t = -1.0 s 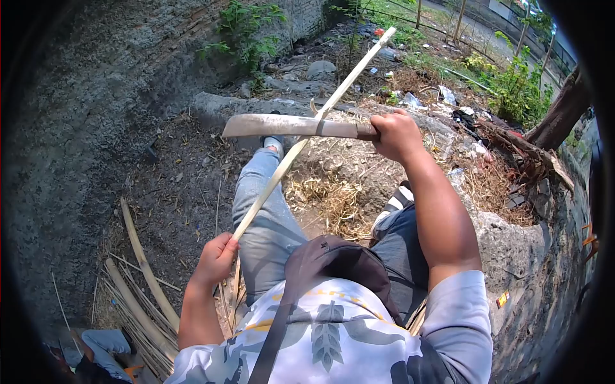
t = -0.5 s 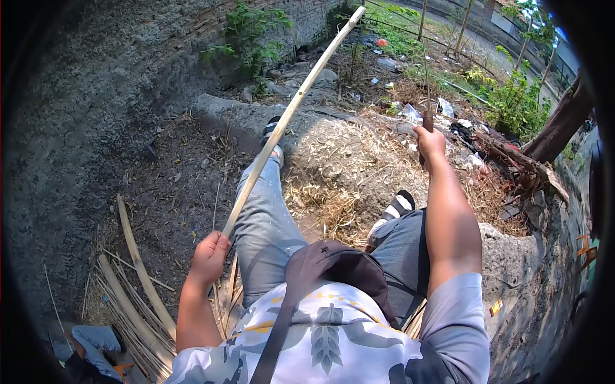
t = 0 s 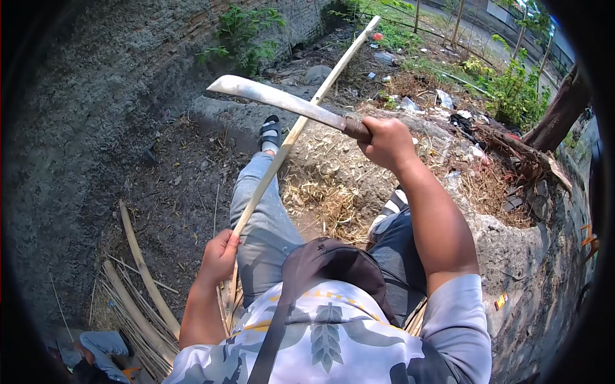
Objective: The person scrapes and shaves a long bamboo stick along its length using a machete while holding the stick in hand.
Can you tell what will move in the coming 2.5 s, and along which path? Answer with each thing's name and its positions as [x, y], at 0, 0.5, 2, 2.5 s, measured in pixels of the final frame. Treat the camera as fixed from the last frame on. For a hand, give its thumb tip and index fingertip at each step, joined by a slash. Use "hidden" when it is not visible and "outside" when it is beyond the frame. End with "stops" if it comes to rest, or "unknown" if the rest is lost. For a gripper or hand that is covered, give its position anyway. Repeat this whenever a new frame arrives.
long pale bamboo stick: [300, 125] [291, 134] [295, 146] [287, 138]
machete with wooden handle: [300, 107] [302, 117] [312, 117] [322, 108]
left hand: [235, 236]/[239, 245] [226, 247]/[228, 254] [224, 248]/[220, 258] [212, 242]/[210, 250]
right hand: [360, 136]/[368, 133] [359, 143]/[362, 138] [368, 144]/[370, 137] [378, 140]/[376, 135]

